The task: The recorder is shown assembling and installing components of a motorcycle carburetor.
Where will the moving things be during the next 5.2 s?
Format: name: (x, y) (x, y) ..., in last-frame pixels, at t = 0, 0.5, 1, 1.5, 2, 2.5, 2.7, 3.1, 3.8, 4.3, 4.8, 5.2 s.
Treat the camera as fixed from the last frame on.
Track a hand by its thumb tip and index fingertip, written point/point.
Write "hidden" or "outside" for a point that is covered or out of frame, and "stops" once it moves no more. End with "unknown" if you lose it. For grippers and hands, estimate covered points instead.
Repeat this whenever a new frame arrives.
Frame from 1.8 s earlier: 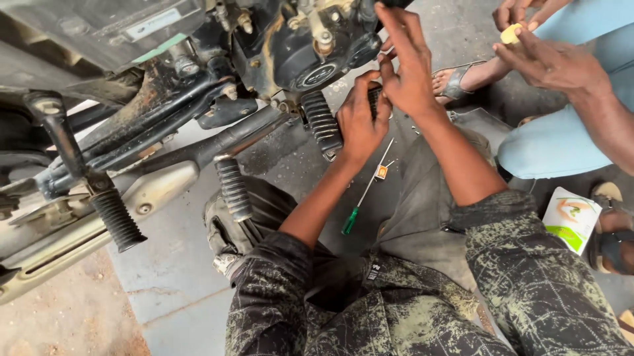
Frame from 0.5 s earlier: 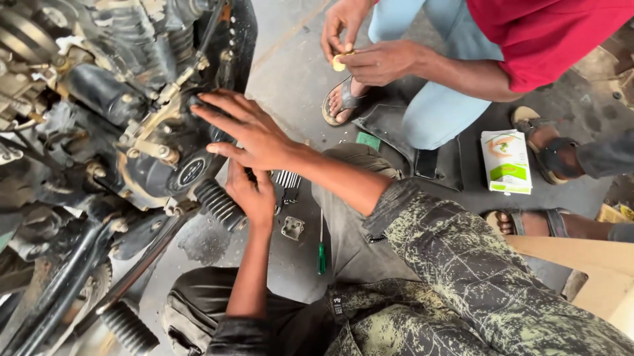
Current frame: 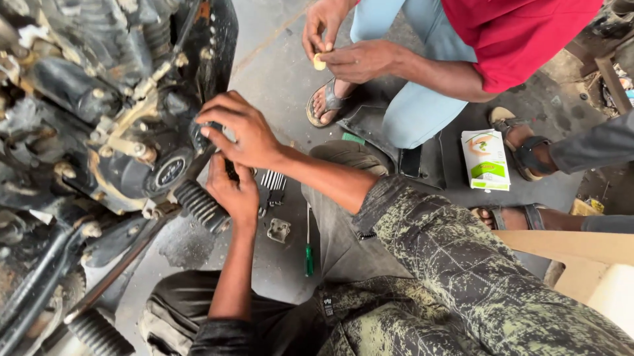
left hand: (239, 155)/(233, 158) (240, 162)/(239, 149) (238, 158)/(236, 148) (228, 154)/(230, 153) (230, 152)/(231, 151) (230, 154)/(230, 149) (226, 151)/(218, 141) (226, 152)/(222, 143) (225, 150)/(225, 145) stops
right hand: (204, 132)/(198, 119) (219, 132)/(210, 132) (213, 142)/(210, 140) (216, 140)/(208, 138) (220, 138)/(214, 137) (227, 138)/(215, 135) (227, 139)/(217, 135) (228, 137)/(219, 134) (223, 139)/(214, 136) (225, 138)/(215, 135) (229, 136)/(220, 132) (228, 135)/(221, 132)

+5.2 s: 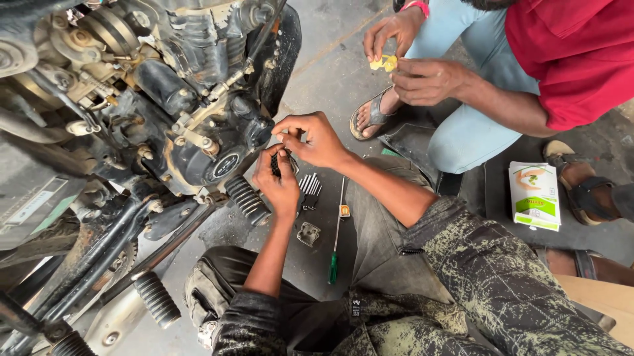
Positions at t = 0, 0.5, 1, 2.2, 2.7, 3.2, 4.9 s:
right hand: (282, 135)/(276, 132) (282, 136)/(276, 134) (281, 139)/(275, 136) (289, 137)/(286, 137) (295, 134)/(292, 132) (300, 128)/(297, 125) (407, 158)/(397, 164)

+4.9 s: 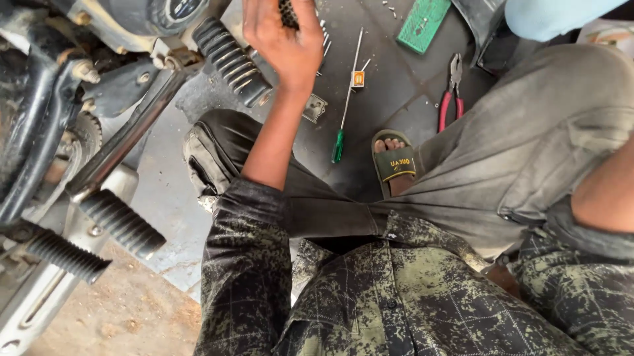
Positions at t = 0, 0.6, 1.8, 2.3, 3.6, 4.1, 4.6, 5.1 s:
small thin metal float pin: hidden hidden outside hidden hidden hidden (380, 31) outside
right hand: (459, 15)/(441, 28) (590, 114)/(584, 119) outside outside outside (583, 22)/(549, 40) (396, 26)/(389, 32) outside

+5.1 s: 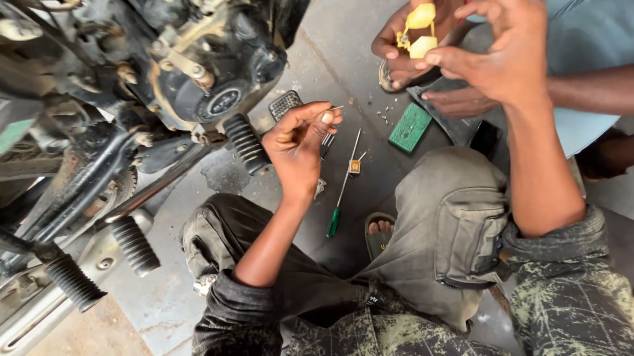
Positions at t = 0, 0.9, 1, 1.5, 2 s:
small thin metal float pin: (337, 108) (502, 101) (499, 76) (475, 53) (447, 154)
left hand: (327, 113)/(327, 105) (442, 110)/(452, 65) (453, 104)/(470, 22) (460, 94)/(456, 37) (451, 160)/(444, 135)
right hand: (437, 52)/(461, 19) (499, 107)/(489, 115) (507, 84)/(496, 89) (482, 59)/(478, 68) (454, 153)/(459, 157)

